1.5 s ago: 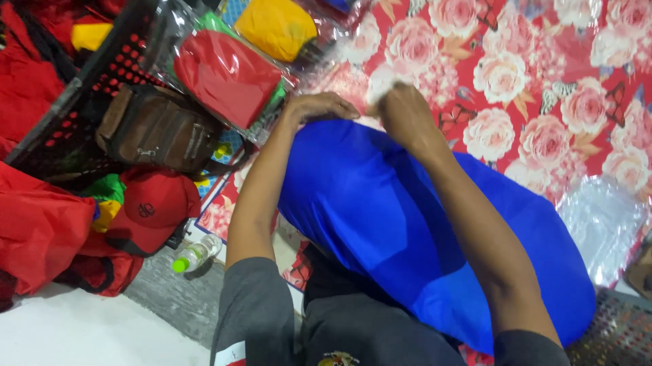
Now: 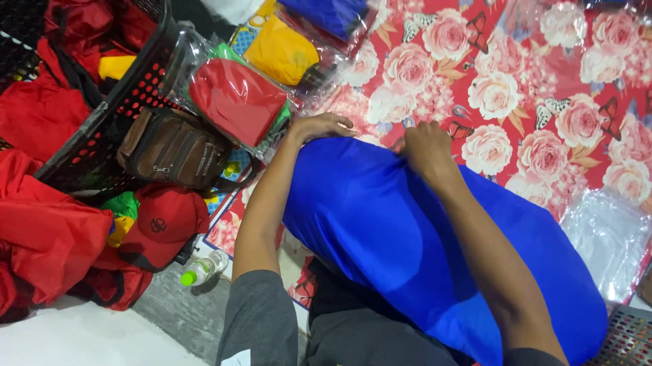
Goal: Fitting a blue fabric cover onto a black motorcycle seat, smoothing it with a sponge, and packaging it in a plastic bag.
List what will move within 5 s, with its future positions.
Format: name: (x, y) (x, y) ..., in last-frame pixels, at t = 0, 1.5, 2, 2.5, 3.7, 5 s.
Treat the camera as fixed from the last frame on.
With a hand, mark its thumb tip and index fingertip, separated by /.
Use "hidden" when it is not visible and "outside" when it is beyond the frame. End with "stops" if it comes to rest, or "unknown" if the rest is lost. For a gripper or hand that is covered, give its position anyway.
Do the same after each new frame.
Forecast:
blue fabric seat cover: (438, 244) (411, 247) (411, 247) (404, 245) (391, 242) (402, 249)
small yellow sponge: hidden outside outside (646, 357) (618, 334) hidden
left hand: (349, 128)/(351, 125) (381, 120)/(385, 112) (396, 137)/(399, 131) (375, 131)/(363, 142) (364, 128)/(353, 132) (384, 134)/(363, 135)
right hand: (408, 146)/(414, 141) (619, 291)/(635, 285) outside (593, 354)/(597, 351) (571, 336)/(577, 328) (556, 358)/(558, 347)

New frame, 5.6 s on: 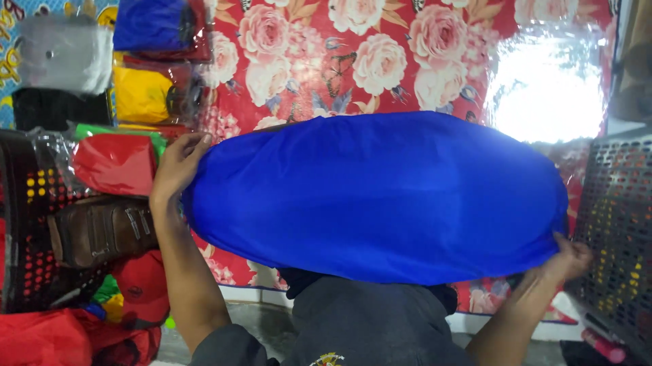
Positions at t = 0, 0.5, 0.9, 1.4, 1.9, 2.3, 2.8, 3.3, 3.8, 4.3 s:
blue fabric seat cover: (377, 195) (342, 178) (328, 167) (315, 183) (326, 155) (355, 163) (329, 44) (365, 27) (370, 48) (375, 65)
left hand: (208, 139)/(205, 138) (151, 202)/(175, 198) (161, 204)/(178, 202) (126, 201)/(139, 198) (73, 172)/(83, 149) (163, 179)/(176, 185) outside (136, 80)/(119, 83) (167, 98)/(154, 33) (196, 89)/(189, 43)
right hand: (560, 237)/(574, 245) (540, 93)/(548, 88) (481, 118)/(463, 99) (462, 178)/(460, 169) (596, 131)/(578, 117) (612, 158)/(607, 133) (577, 84)/(571, 86) (634, 45)/outside (622, 57)/(633, 6) (609, 81)/(600, 38)

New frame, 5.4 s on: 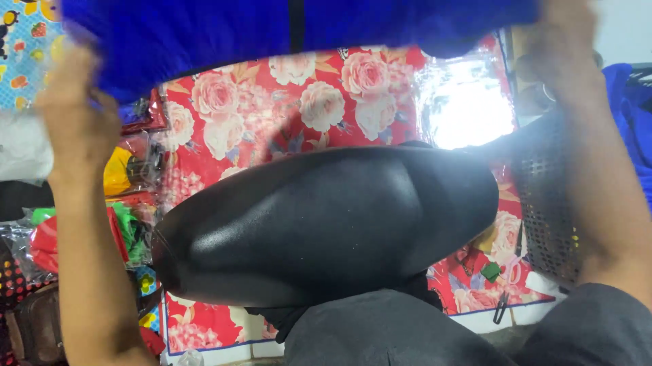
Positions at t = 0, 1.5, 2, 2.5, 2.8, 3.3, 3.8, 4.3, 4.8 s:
blue fabric seat cover: (301, 28) (325, 107) (340, 149) (345, 174) (335, 175) (352, 187) (345, 189) (344, 182) (361, 179)
left hand: (87, 93)/(97, 53) (138, 148)/(101, 91) (116, 172)/(125, 155) (146, 281)/(140, 282) (148, 281)/(140, 287) (146, 288)/(138, 295) (168, 279)/(159, 289) (347, 271)/(340, 247) (343, 209)/(355, 215)
right hand: (515, 73)/(495, 57) (549, 112)/(566, 43) (581, 128)/(582, 123) (540, 217)/(551, 212) (513, 219)/(524, 219) (572, 223)/(564, 211) (514, 219)/(520, 219) (509, 215)/(516, 207) (531, 216)/(523, 219)

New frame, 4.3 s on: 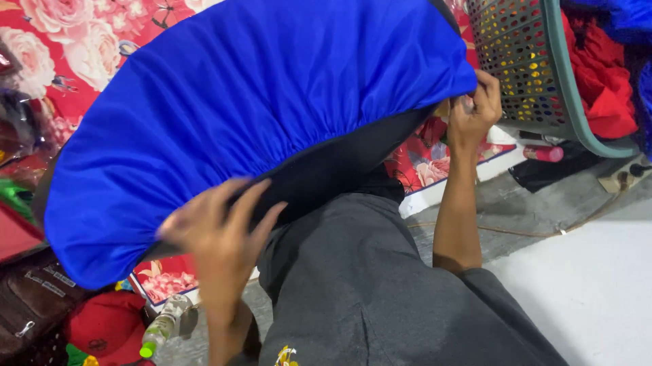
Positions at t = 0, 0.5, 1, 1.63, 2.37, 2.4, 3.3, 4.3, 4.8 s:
blue fabric seat cover: (260, 102) (265, 91) (265, 101) (265, 104) (275, 103) (276, 103) (264, 105) (249, 105) (198, 125)
left hand: (281, 205)/(261, 183) (247, 138)/(262, 140) (252, 161)/(263, 155) (255, 172)/(262, 164) (257, 164)/(258, 162) (258, 166)/(260, 163) (256, 171)/(264, 166) (192, 215)/(178, 221) (81, 303)/(83, 286)
right hand: (456, 84)/(462, 72) (477, 78)/(469, 84) (467, 98)/(463, 95) (478, 84)/(491, 80) (485, 93)/(486, 81) (485, 93)/(487, 81) (470, 104)/(476, 86) (515, 97)/(519, 93) (92, 210)/(56, 193)

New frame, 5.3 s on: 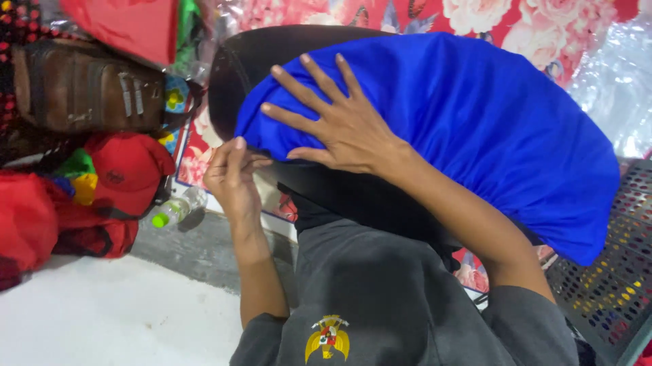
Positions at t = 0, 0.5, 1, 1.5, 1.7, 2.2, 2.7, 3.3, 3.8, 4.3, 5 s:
blue fabric seat cover: (438, 122) (450, 129) (447, 128) (440, 126) (438, 120) (439, 125) (450, 125) (455, 124) (410, 122) (495, 154) (465, 142)
left hand: (240, 146)/(243, 142) (236, 148)/(240, 154) (200, 151)/(208, 169) (207, 136)/(215, 146) (211, 132)/(219, 146) (214, 135)/(220, 145) (206, 141)/(212, 155) (203, 152)/(201, 159) (63, 233)/(48, 219) (545, 252)/(572, 242) (490, 214)/(499, 219)
right hand: (287, 158)/(266, 107) (348, 175)/(356, 146) (450, 202)/(458, 184) (446, 196)/(452, 181) (461, 188)/(467, 184) (430, 193)/(441, 183) (423, 189)/(426, 185) (412, 187)/(413, 182) (386, 181)/(386, 180) (515, 247)/(511, 232) (593, 255)/(618, 247)

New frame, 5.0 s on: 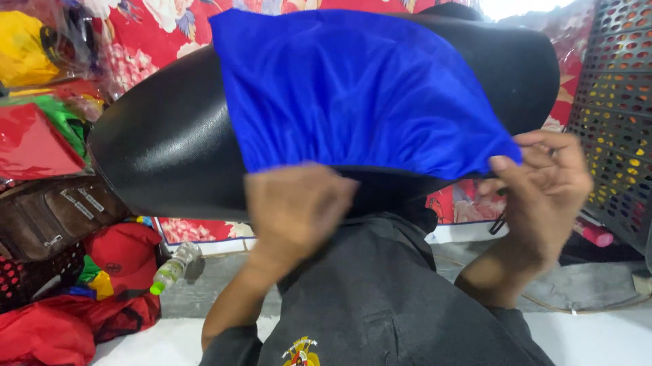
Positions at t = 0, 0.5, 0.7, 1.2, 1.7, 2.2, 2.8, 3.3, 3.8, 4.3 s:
blue fabric seat cover: (346, 97) (357, 89) (356, 83) (344, 85) (344, 87) (357, 89) (366, 100) (361, 113) (351, 113) (345, 122)
left hand: (345, 180)/(339, 187) (263, 170)/(265, 165) (252, 165)/(265, 165) (436, 201)/(453, 194) (439, 183)/(442, 157) (365, 197)/(375, 191) (277, 179)/(267, 177) (284, 207)/(272, 202) (205, 72)/(212, 32) (206, 62)/(198, 68)
right hand: (500, 161)/(526, 138) (515, 150)/(535, 139) (513, 146)/(538, 133) (500, 144)/(522, 131) (492, 155)/(518, 141) (499, 161)/(508, 141) (495, 159)/(506, 151) (503, 150)/(513, 148) (497, 147)/(509, 137) (492, 152)/(505, 141)

